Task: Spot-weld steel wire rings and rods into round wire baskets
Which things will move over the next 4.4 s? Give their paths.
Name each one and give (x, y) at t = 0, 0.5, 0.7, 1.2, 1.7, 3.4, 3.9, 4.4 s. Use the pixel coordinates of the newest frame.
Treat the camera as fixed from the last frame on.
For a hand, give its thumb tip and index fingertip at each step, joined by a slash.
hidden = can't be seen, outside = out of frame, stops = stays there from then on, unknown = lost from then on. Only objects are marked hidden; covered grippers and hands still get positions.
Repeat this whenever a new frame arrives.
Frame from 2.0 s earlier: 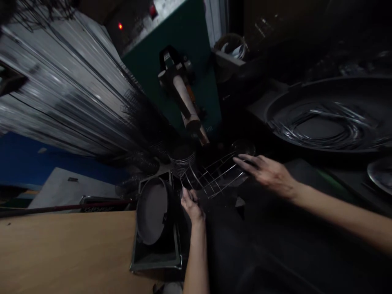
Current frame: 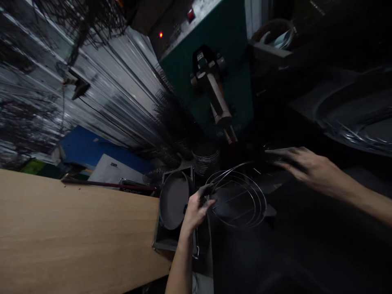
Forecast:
round wire basket: (236, 196) (248, 196) (261, 202) (259, 204) (261, 209) (235, 184) (232, 175) (229, 166)
left hand: (214, 199)/(213, 186) (214, 181)/(217, 174) (219, 173)/(222, 169) (214, 164)/(219, 163) (213, 161)/(219, 161) (213, 188)/(213, 191) unknown
right hand: (278, 163)/(267, 153) (272, 154)/(262, 149) (267, 150)/(260, 147) (259, 143)/(255, 142) (258, 140)/(254, 140) outside outside outside

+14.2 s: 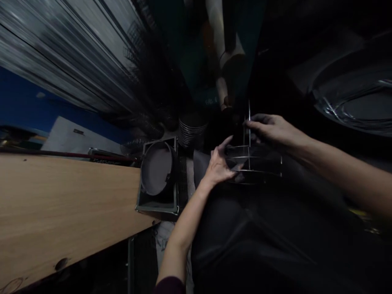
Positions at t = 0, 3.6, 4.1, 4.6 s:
round wire basket: (252, 163) (233, 126) stops
curved steel handle wire: hidden hidden outside (290, 92)
left hand: (246, 170)/(230, 140) (256, 162)/(256, 151) outside (292, 127)/(289, 112)

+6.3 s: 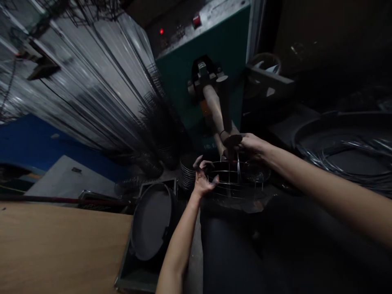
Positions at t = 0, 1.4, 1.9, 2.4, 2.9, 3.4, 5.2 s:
round wire basket: (234, 176) (277, 241) (277, 248) (286, 250) (276, 241) (275, 232) (239, 176)
curved steel handle wire: hidden hidden (243, 186) (273, 189) (266, 187) (262, 181) hidden
curved steel handle wire: (238, 159) (284, 201) (272, 199) (286, 192) (273, 189) (270, 183) (247, 156)
right hand: (225, 139)/(232, 139) (249, 174)/(237, 163) (247, 174)/(239, 162) (279, 222)/(273, 222) (270, 227)/(273, 223) (258, 203)/(263, 202) (232, 140)/(237, 144)

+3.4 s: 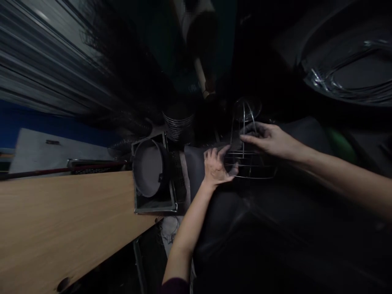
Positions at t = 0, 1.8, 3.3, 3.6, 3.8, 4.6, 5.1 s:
round wire basket: (250, 162) (218, 113) (216, 116) (235, 127) (243, 136) (258, 199) (254, 191)
curved steel handle wire: (244, 116) hidden hidden (247, 66) (249, 98) hidden hidden
curved steel handle wire: (252, 116) (228, 84) (226, 79) (254, 65) (256, 100) hidden hidden
left hand: (236, 166)/(229, 146) (208, 115)/(182, 94) (204, 129)/(187, 102) (208, 133)/(204, 114) (227, 121)/(233, 128) (215, 145)/(219, 135) (208, 125)/(213, 116)
right hand: (235, 140)/(241, 138) (210, 63)/(215, 67) (213, 36)/(220, 40) (224, 103)/(225, 107) (247, 145)/(238, 146) (266, 136)/(246, 124) (252, 113)/(228, 108)

